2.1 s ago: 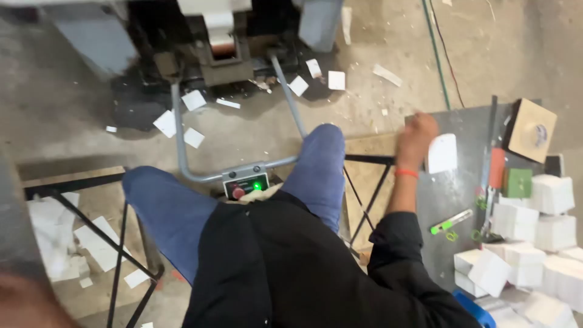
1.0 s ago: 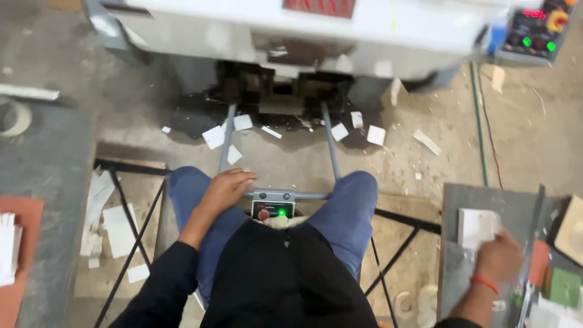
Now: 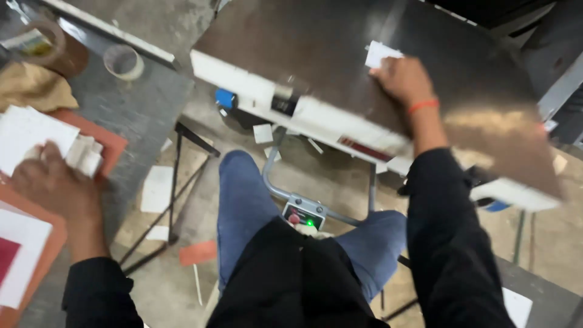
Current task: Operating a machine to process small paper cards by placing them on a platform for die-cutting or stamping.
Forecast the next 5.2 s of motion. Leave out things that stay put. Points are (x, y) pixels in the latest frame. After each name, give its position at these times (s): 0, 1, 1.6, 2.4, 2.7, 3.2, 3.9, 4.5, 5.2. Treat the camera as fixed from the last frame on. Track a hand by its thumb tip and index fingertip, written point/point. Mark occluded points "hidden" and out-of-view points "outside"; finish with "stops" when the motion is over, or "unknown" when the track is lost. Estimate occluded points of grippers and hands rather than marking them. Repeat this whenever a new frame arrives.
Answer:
white paper card: (382, 56) hidden hidden (176, 143) (44, 141) hidden hidden hidden hidden
white paper card: (516, 307) (502, 311) (567, 320) (370, 95) (427, 17) hidden hidden (370, 106) (41, 143)
white paper card: hidden hidden (517, 316) (517, 316) (517, 316) (517, 296) (511, 304) (405, 131) (405, 30)
left hand: (64, 170)/(59, 157) (288, 198)/(291, 189) (305, 188)/(312, 181) (180, 163)/(178, 154) (70, 180)/(56, 166) (226, 155)/(227, 148) (285, 183)/(288, 176) (373, 139)/(377, 113) (65, 174)/(62, 159)
right hand: (372, 71)/(385, 69) (494, 304)/(498, 305) outside/(537, 324) (364, 106)/(367, 96) (392, 36)/(401, 23) (494, 288)/(511, 303) (495, 310)/(495, 317) (404, 157)/(403, 141) (385, 47)/(401, 34)

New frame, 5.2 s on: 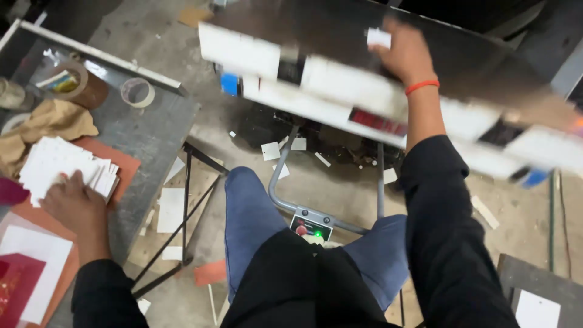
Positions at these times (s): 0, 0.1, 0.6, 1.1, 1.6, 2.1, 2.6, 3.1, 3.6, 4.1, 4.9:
white paper card: (379, 38) hidden hidden hidden (383, 43) (315, 166) (57, 166) hidden hidden hidden hidden
white paper card: (537, 311) (537, 311) (526, 301) (537, 305) (580, 304) (351, 124) (385, 22) (390, 20) (396, 18) (403, 16) (128, 154)
white paper card: hidden hidden hidden hidden (529, 302) (529, 302) (529, 302) (527, 305) (539, 302) outside (365, 86)
left hand: (83, 194)/(81, 180) (88, 196)/(82, 181) (257, 182)/(259, 177) (293, 191)/(292, 187) (331, 189)/(341, 181) (306, 203)/(317, 178) (81, 197)/(76, 181) (249, 173)/(247, 160) (294, 195)/(293, 188) (350, 162)/(359, 157) (133, 177)/(131, 168)
right hand: (368, 56)/(382, 43) (395, 34)/(401, 20) (505, 300)/(527, 315) (518, 303)/(524, 314) (564, 316)/(565, 306) (352, 144)/(346, 130) (379, 33)/(394, 13) (516, 283)/(525, 279) (540, 310)/(539, 319) outside (360, 101)/(370, 94)

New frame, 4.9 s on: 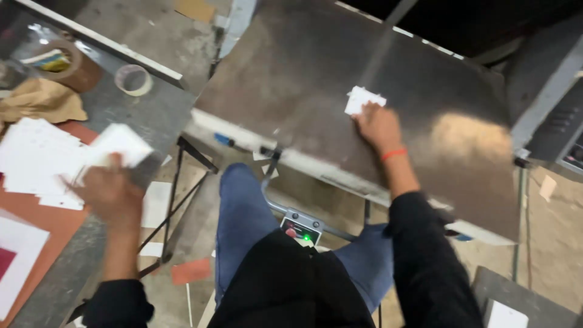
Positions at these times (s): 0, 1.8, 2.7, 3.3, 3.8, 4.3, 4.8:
white paper card: (364, 101) (403, 49) (45, 148) hidden hidden hidden hidden
white paper card: (507, 317) (560, 298) (371, 71) hidden hidden (389, 45) (324, 160)
white paper card: hidden (501, 321) (501, 321) (501, 321) (450, 253) (400, 187) (351, 123)
left hand: (121, 172)/(119, 162) (430, 221)/(427, 220) (76, 185)/(72, 169) (256, 184)/(258, 178) (283, 191)/(284, 187) (324, 184)/(326, 182) (311, 198)/(321, 168)
right hand: (355, 114)/(365, 108) (545, 310)/(552, 294) (366, 83)/(374, 70) (463, 270)/(462, 262) unknown

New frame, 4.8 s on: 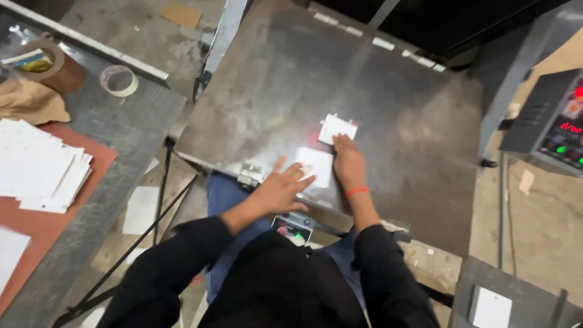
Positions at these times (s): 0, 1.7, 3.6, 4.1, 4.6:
white paper card: (492, 309) (493, 305) hidden hidden (380, 46)
left hand: (301, 204)/(310, 174) (280, 188)/(281, 187) (209, 166)/(211, 157) (271, 198)/(270, 194) (336, 165)/(340, 161)
right hand: (343, 149)/(335, 137) (480, 313)/(484, 313) (462, 275)/(477, 291) unknown

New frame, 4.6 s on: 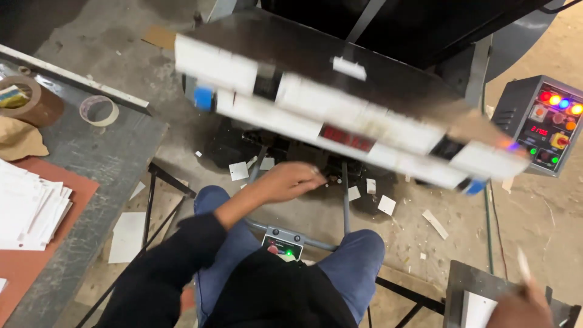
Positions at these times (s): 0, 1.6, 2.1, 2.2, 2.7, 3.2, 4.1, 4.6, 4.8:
white paper card: hidden hidden hidden hidden (329, 109) (219, 179) hidden hidden hidden
white paper card: (479, 311) (479, 311) (477, 269) (476, 260) (474, 213) (317, 128) hidden hidden hidden
white paper card: hidden hidden hidden hidden (476, 303) (476, 303) (479, 301) (481, 300) (467, 269)
left hand: (315, 185)/(320, 180) (233, 206)/(234, 196) (264, 210)/(263, 205) (264, 206)/(265, 202) (328, 180)/(335, 171) (218, 202)/(223, 192) (189, 186)/(190, 175) (260, 212)/(259, 207) (264, 205)/(265, 200)

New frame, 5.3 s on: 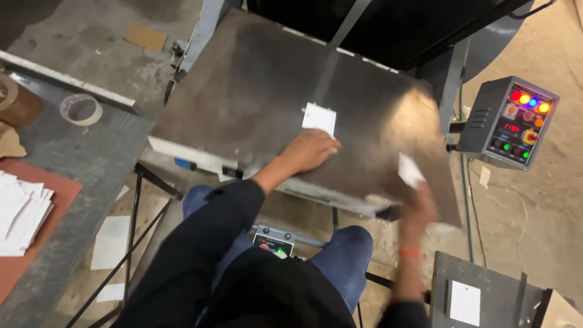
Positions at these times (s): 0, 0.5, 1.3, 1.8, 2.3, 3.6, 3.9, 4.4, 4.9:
white paper card: (319, 119) (167, 182) hidden hidden hidden hidden hidden hidden hidden
white paper card: (411, 171) (316, 126) hidden hidden (349, 60) outside hidden hidden hidden
white paper card: (465, 302) (465, 302) (465, 302) (467, 297) (531, 258) hidden hidden hidden (343, 70)
white paper card: hidden hidden hidden hidden (472, 294) hidden (467, 287) (487, 271) (516, 247)
left hand: (333, 159)/(334, 147) (167, 201)/(173, 195) (208, 197)/(210, 189) (262, 219)/(261, 213) (318, 187)/(316, 184) (55, 208)/(37, 201) (219, 199)/(220, 191) (264, 212)/(262, 208) (316, 198)/(320, 195)
right hand: (418, 202)/(422, 186) (322, 140)/(317, 132) (432, 254)/(435, 255) (458, 292)/(462, 297) (509, 269)/(511, 256) (392, 99)/(393, 98) (448, 273)/(458, 284) unknown

